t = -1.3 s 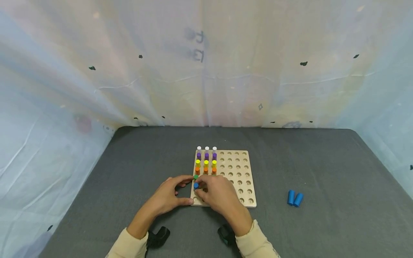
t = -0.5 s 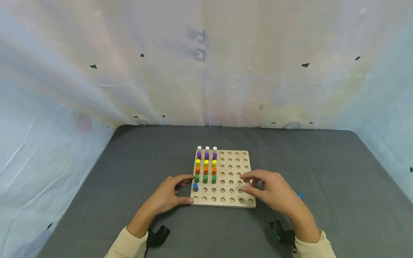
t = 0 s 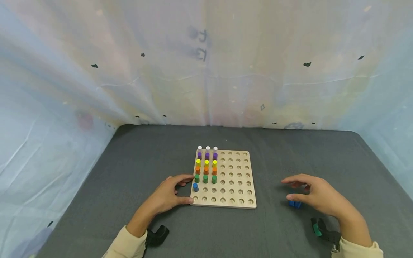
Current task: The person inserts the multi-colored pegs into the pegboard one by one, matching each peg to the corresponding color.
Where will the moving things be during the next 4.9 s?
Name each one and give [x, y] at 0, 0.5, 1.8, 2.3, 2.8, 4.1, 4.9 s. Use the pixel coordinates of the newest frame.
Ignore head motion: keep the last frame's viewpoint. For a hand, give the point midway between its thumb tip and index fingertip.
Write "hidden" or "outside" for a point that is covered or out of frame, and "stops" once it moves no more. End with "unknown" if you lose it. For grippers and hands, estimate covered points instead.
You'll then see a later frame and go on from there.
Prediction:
blue cylindrical peg: [297, 204] [299, 202] [296, 192] [296, 187] [295, 184] [249, 179] [204, 185]
right hand: [281, 191] [292, 199] [290, 196] [291, 189] [290, 186] [246, 182] [200, 189]

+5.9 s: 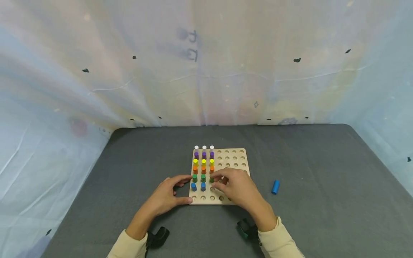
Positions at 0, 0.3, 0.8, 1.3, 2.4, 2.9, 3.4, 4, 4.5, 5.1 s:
blue cylindrical peg: [276, 187] [276, 187] [276, 187] [276, 187] [274, 189] [275, 183] [276, 176] [276, 174] stops
right hand: [209, 183] [220, 181] [262, 175] [267, 184] [270, 190] [271, 186] [274, 180] [274, 178] [275, 174] [273, 174]

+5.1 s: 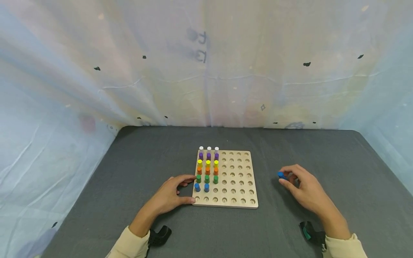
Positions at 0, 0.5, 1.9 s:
blue cylindrical peg: [282, 175] [275, 179] hidden

